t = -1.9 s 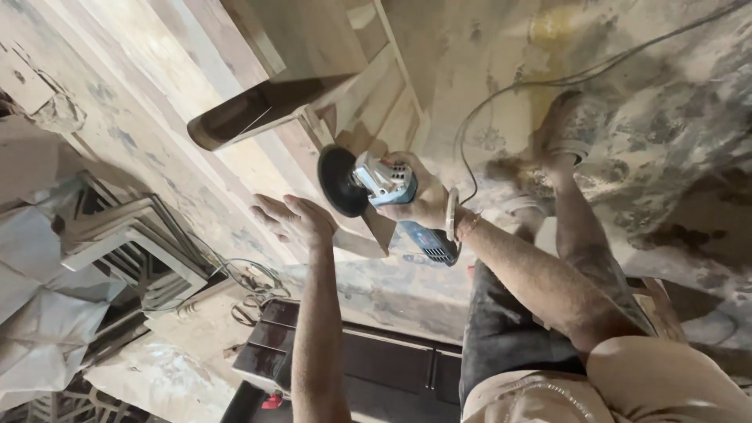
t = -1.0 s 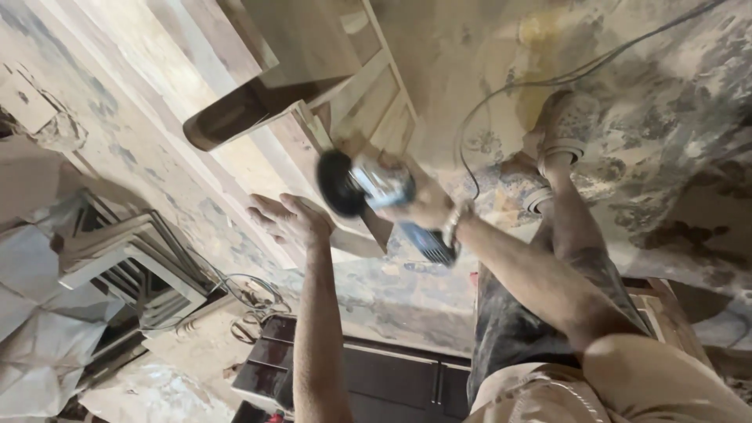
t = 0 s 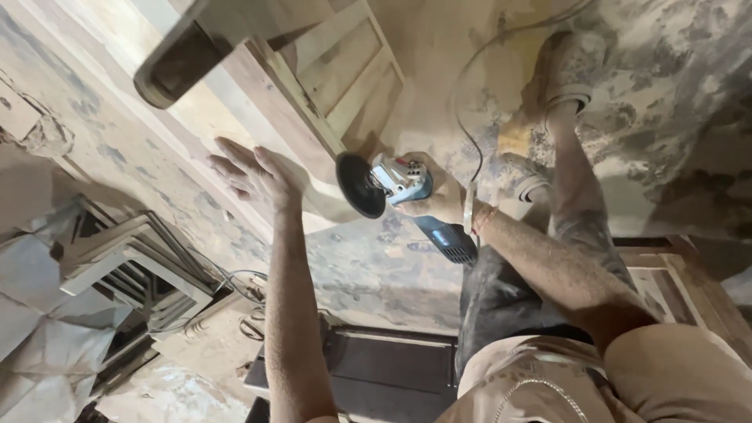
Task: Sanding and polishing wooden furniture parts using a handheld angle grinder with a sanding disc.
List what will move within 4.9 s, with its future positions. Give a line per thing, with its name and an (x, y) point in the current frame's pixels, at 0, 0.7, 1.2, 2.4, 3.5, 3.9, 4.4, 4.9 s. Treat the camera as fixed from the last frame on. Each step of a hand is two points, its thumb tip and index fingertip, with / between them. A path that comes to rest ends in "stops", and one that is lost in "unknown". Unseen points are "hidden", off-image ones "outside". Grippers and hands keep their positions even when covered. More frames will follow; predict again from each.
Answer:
blue corded angle grinder with black sanding disc: (407, 199) (324, 86) (390, 178) (324, 92) (342, 98) (351, 99) (375, 106) (397, 107)
right hand: (402, 212)/(399, 163) (314, 105)/(313, 37) (383, 198)/(379, 139) (315, 112)/(321, 42) (330, 113)/(336, 50) (335, 114)/(338, 63) (358, 109)/(366, 55) (400, 111)/(404, 60)

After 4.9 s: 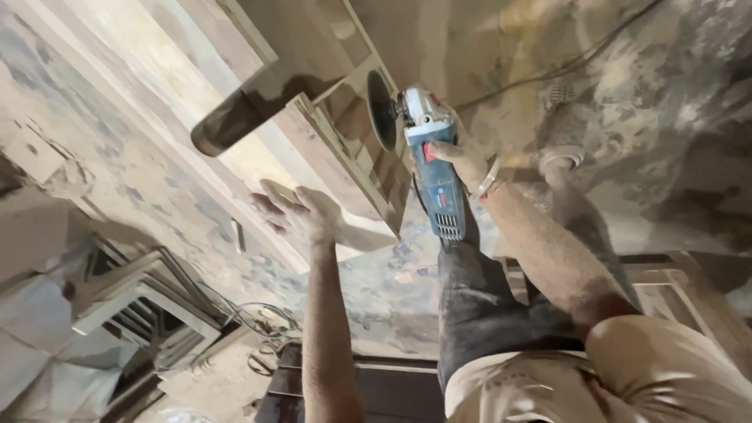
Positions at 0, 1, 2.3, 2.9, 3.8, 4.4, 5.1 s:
blue corded angle grinder with black sanding disc: (429, 148) (469, 163) (388, 169) (392, 170) (376, 153) (374, 149) (394, 168)
right hand: (433, 152)/(431, 108) (476, 149)/(459, 146) (383, 168)/(373, 124) (384, 171)/(377, 130) (372, 157)/(366, 116) (368, 151)/(364, 112) (387, 169)/(381, 128)

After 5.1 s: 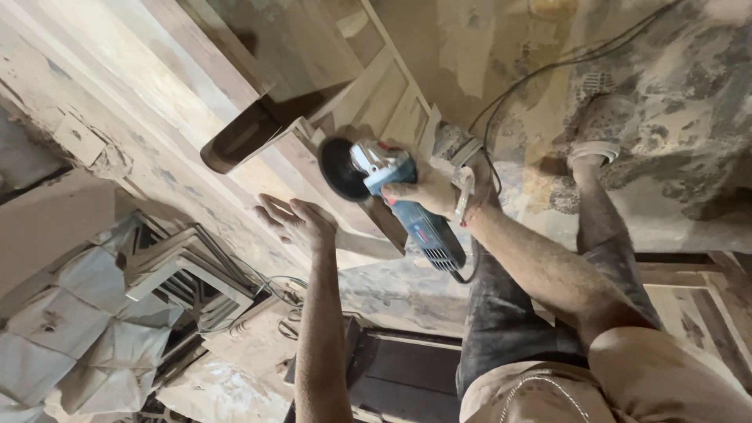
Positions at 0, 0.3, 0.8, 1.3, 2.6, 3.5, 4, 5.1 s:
blue corded angle grinder with black sanding disc: (394, 188) (365, 161) (376, 174) (411, 210) (420, 185) (376, 183) (423, 229) (432, 242)
right hand: (385, 193)/(382, 144) (358, 170)/(358, 122) (373, 184)/(371, 136) (402, 212)/(398, 166) (417, 194)/(405, 160) (366, 196)/(364, 142) (417, 245)/(410, 194) (428, 260)/(421, 210)

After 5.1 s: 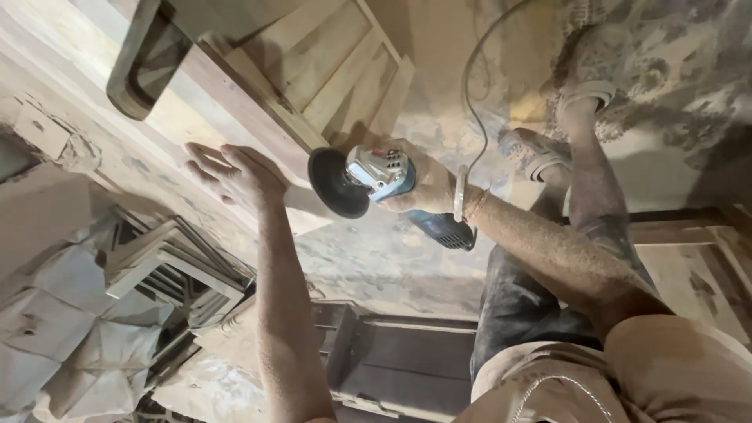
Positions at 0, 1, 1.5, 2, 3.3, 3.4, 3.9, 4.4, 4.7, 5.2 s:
blue corded angle grinder with black sanding disc: (391, 188) (332, 126) (400, 200) (429, 227) (422, 231) (426, 231) (420, 211) (418, 218) (370, 169) (365, 171)
left hand: (221, 146)/(186, 145) (220, 145)/(186, 145) (221, 147)/(187, 146) (219, 145)/(187, 144) (265, 159)/(222, 151) (275, 165)/(230, 156) stops
right hand: (386, 209)/(378, 151) (325, 158)/(319, 88) (397, 221)/(389, 159) (425, 245)/(418, 196) (416, 251)/(408, 194) (421, 250)/(414, 196) (416, 228)/(414, 176) (412, 231)/(409, 179) (359, 189)/(354, 124) (358, 190)/(349, 124)

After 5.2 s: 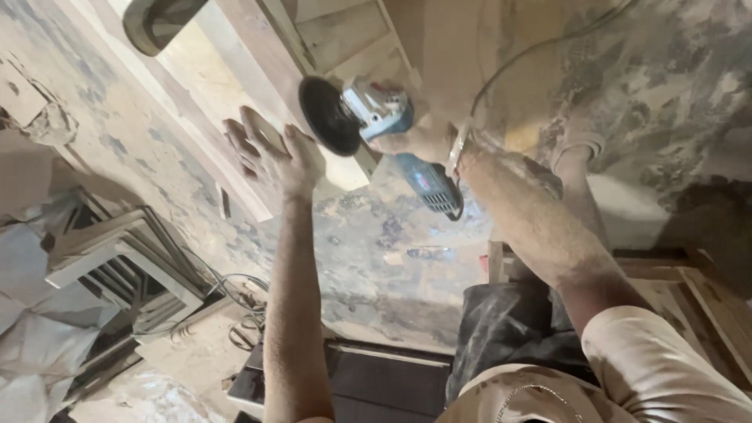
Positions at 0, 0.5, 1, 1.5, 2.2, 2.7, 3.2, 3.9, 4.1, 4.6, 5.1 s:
blue corded angle grinder with black sanding disc: (385, 133) (429, 205) (354, 72) (413, 183) (429, 194) (425, 199) (423, 198) (428, 200) (411, 179) (349, 64) (397, 148)
right hand: (378, 148)/(375, 86) (424, 222)/(421, 170) (346, 86)/(347, 39) (408, 200)/(405, 145) (424, 206)/(425, 159) (421, 212)/(422, 162) (419, 212)/(420, 164) (423, 212)/(425, 166) (404, 190)/(405, 138) (334, 73)/(336, 17) (389, 158)/(386, 105)

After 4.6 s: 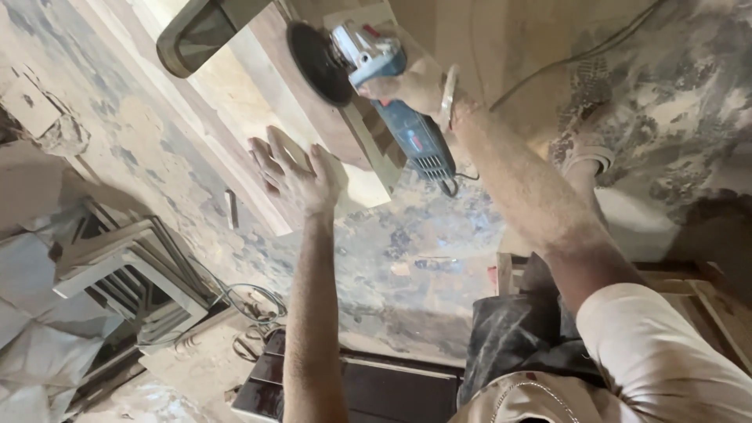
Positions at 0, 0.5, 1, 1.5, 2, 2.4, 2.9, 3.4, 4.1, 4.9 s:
blue corded angle grinder with black sanding disc: (378, 85) (422, 164) (395, 107) (434, 177) (447, 205) (385, 103) (446, 202) (458, 229) (372, 70) (452, 216)
right hand: (366, 94)/(366, 39) (416, 174)/(411, 122) (383, 121)/(379, 60) (427, 196)/(419, 142) (435, 214)/(430, 161) (377, 118)/(379, 59) (439, 221)/(434, 169) (454, 242)/(451, 192) (359, 84)/(364, 28) (444, 231)/(441, 182)

